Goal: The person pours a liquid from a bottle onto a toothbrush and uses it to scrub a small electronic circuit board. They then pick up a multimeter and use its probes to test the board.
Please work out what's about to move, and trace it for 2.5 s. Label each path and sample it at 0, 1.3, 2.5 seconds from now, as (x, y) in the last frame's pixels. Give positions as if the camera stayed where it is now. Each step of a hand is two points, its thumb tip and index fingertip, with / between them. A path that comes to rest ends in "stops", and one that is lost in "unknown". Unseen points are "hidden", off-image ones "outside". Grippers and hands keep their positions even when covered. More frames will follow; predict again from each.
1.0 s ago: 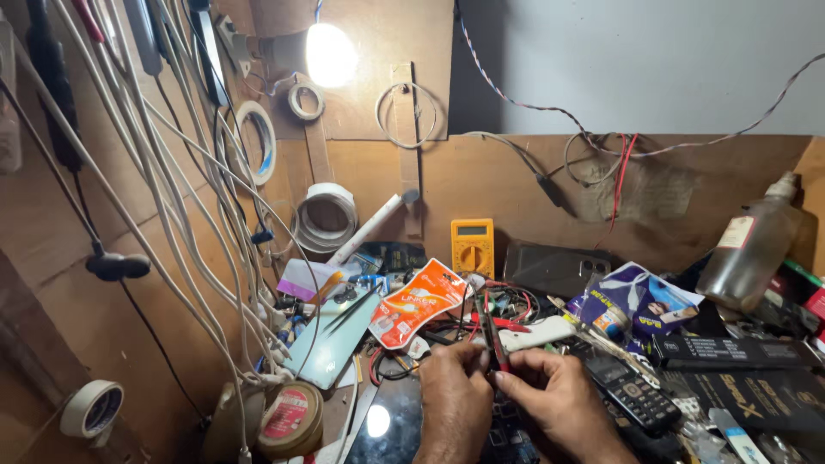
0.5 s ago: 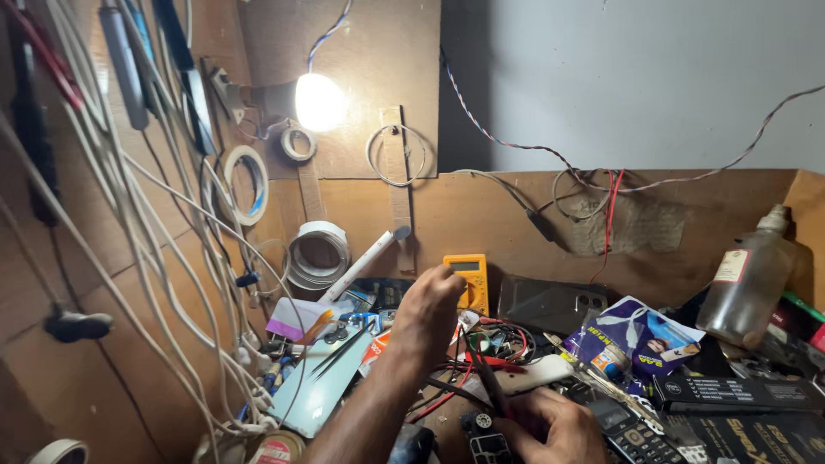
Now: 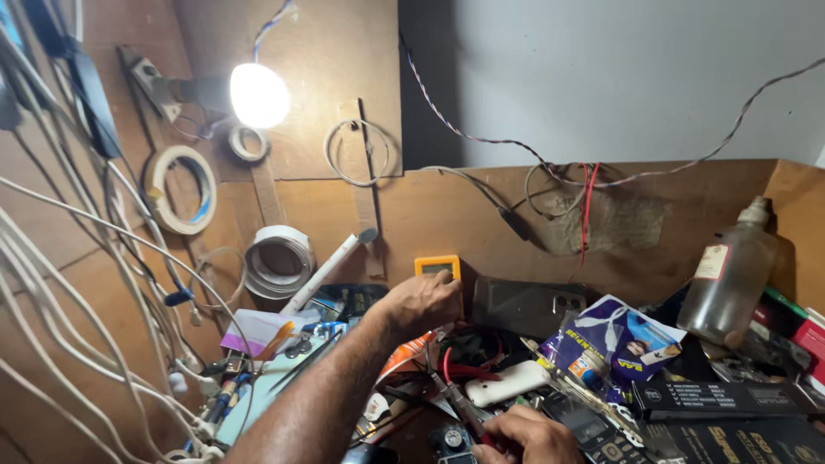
left hand: (450, 313)/(446, 302) (450, 326)/(447, 327) (448, 290)/(438, 297)

